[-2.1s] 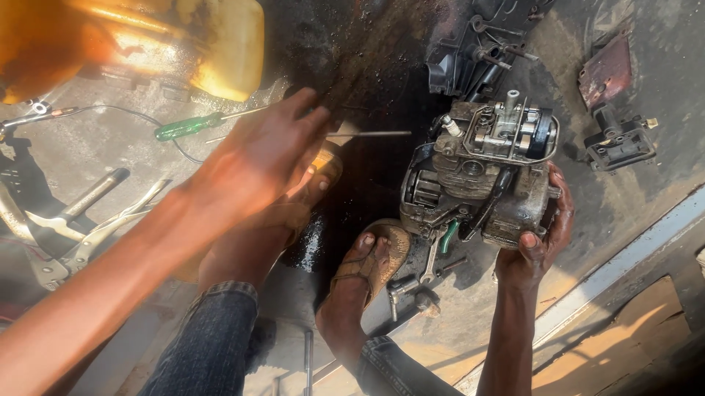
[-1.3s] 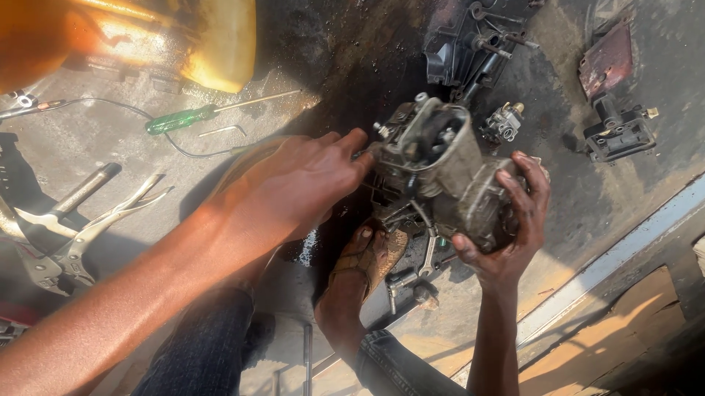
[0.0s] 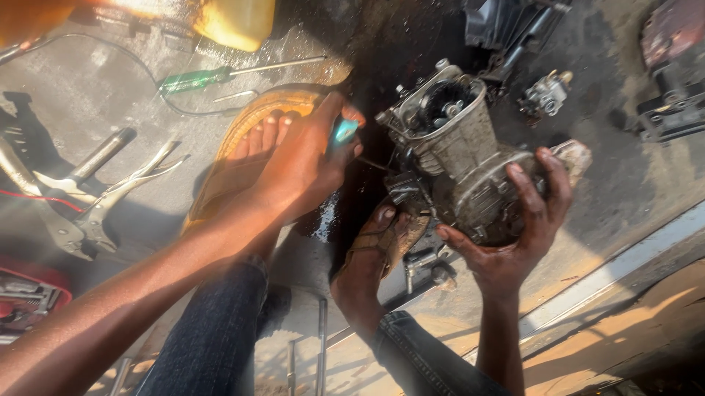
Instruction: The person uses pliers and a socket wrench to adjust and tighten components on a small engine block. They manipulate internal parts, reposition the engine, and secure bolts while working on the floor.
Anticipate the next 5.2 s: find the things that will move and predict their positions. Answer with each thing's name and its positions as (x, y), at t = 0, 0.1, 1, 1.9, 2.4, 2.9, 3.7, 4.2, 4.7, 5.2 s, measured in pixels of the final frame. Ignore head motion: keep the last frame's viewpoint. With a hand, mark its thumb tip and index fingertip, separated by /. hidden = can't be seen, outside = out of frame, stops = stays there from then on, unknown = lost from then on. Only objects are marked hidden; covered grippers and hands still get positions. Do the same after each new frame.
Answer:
small engine block: (463, 160) (457, 160) (456, 161) (468, 156) (522, 161) (478, 154) (468, 155) stops
teal T-handle key: (346, 133) (340, 127) (361, 144) (356, 133) (344, 111) (335, 107) (341, 108) (349, 108) stops
metal socket wrench: hidden hidden hidden hidden hidden (560, 245) (556, 310) (544, 255) (547, 232) (525, 242)
chrome deep socket: hidden hidden hidden hidden hidden hidden (516, 277) (502, 219) (487, 213) (490, 213)
left hand: (366, 136)/(361, 109) (362, 133)/(361, 101) (367, 140)/(374, 90) (394, 199)/(377, 87) (378, 198)/(401, 109) (372, 192)/(378, 155) (382, 194)/(381, 139) (382, 196)/(393, 134) (391, 194)/(399, 130) (385, 195)/(396, 135)
right hand: (438, 229)/(511, 170) (442, 226)/(514, 171) (432, 229)/(504, 173) (467, 196)/(513, 175) (455, 187)/(497, 184) (550, 242)/(573, 230) (532, 295)/(539, 282) (507, 248)/(520, 228) (523, 261)/(495, 229) (509, 249)/(520, 220)

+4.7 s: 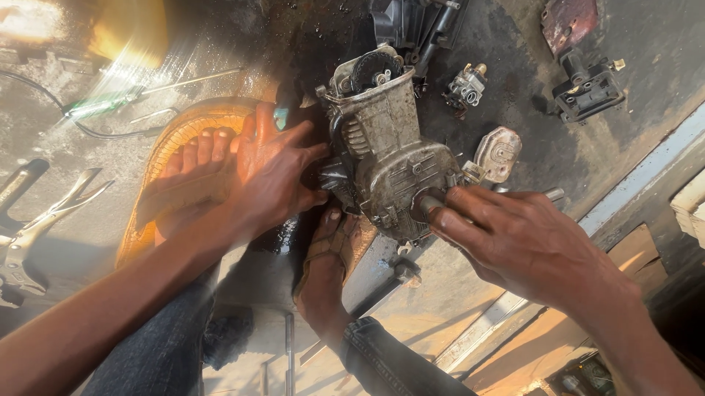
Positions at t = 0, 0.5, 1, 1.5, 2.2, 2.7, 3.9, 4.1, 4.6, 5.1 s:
teal T-handle key: (281, 118) (281, 117) (284, 126) (287, 135) (274, 128) stops
metal socket wrench: (485, 215) (465, 227) (499, 245) (485, 241) (433, 264) (411, 278) (439, 198) (431, 191) (447, 160) (533, 71)
chrome deep socket: (430, 205) (430, 204) (453, 217) (443, 225) (396, 250) (375, 258) hidden hidden hidden (272, 158)
left hand: (336, 197)/(336, 134) (330, 199)/(334, 139) (307, 174)/(326, 105) (289, 150)/(301, 97) (369, 277)/(389, 240) (340, 280)/(373, 256) (399, 323)/(409, 269) (386, 312)/(380, 269) (412, 230)/(387, 209) (288, 179)/(297, 154)
right hand: (468, 246)/(439, 218) (453, 236)/(458, 206) (463, 233)/(475, 221) (459, 248)/(471, 225) (431, 284)/(426, 246) (434, 274)/(410, 257) (451, 207)/(417, 176) (432, 188)/(398, 152) (473, 161)/(399, 141) (568, 85)/(515, 9)

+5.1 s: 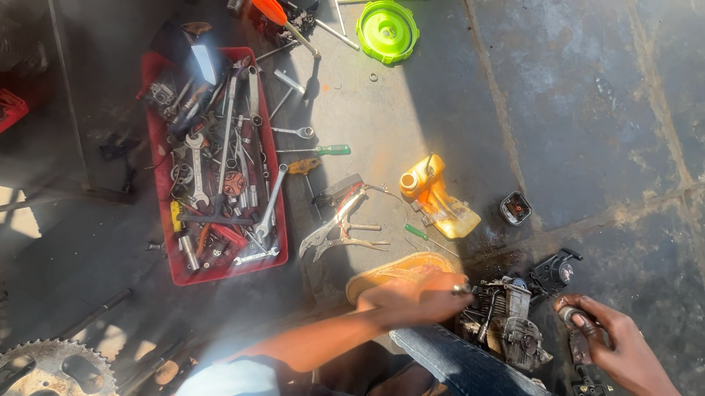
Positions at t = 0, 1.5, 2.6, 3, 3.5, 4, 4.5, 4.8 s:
teal T-handle key: (457, 282) (457, 282) (457, 282) (457, 282) (457, 282) (460, 291) (463, 299) (472, 300)
metal socket wrench: (579, 322) (574, 337) (571, 355) (619, 336) (564, 373) (548, 387) (528, 387) outside
chrome deep socket: hidden (424, 250) (545, 339) (587, 322) (539, 352) (524, 361) (507, 365) (493, 374)
left hand: (472, 297)/(460, 298) (426, 260)/(434, 247) (559, 360)/(565, 343) (613, 345)/(604, 322) (462, 295)/(473, 268) (463, 327)/(480, 293) (482, 313)/(479, 296) (490, 322)/(490, 298)
right hand: (593, 333)/(575, 300) (573, 334)/(556, 327) (590, 368)/(613, 307) (606, 342)/(610, 323) (548, 376)/(551, 358) (530, 382)/(536, 373) (522, 391)/(520, 385) outside/(503, 391)

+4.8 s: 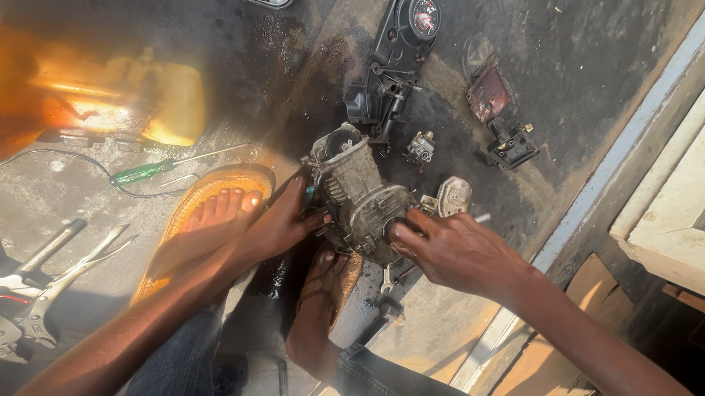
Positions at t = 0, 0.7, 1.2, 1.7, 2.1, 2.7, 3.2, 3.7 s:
small engine block: (357, 196) (366, 200) (371, 202) (363, 195) (362, 194) (362, 197) (361, 202) (370, 221)
teal T-handle key: (310, 192) (323, 182) stops
metal socket wrench: (435, 233) (427, 253) (429, 257) (440, 264) (443, 231) (444, 229) (440, 231) (439, 235)
chrome deep socket: (394, 230) (398, 240) (400, 240) (409, 245) (398, 237) (399, 243) (395, 239) (394, 236)
left hand: (345, 209)/(334, 162) (337, 199)/(334, 151) (334, 202)/(329, 160) (334, 207)/(335, 171) (343, 197)/(343, 139) (340, 205)/(337, 145) (334, 210)/(328, 145) (345, 205)/(343, 141)
right hand: (422, 253)/(412, 239) (386, 256)/(405, 239) (389, 249)/(414, 230) (419, 268)/(420, 244) (436, 266)/(405, 235) (402, 225)/(426, 233) (414, 223)/(420, 227) (411, 224)/(419, 231)

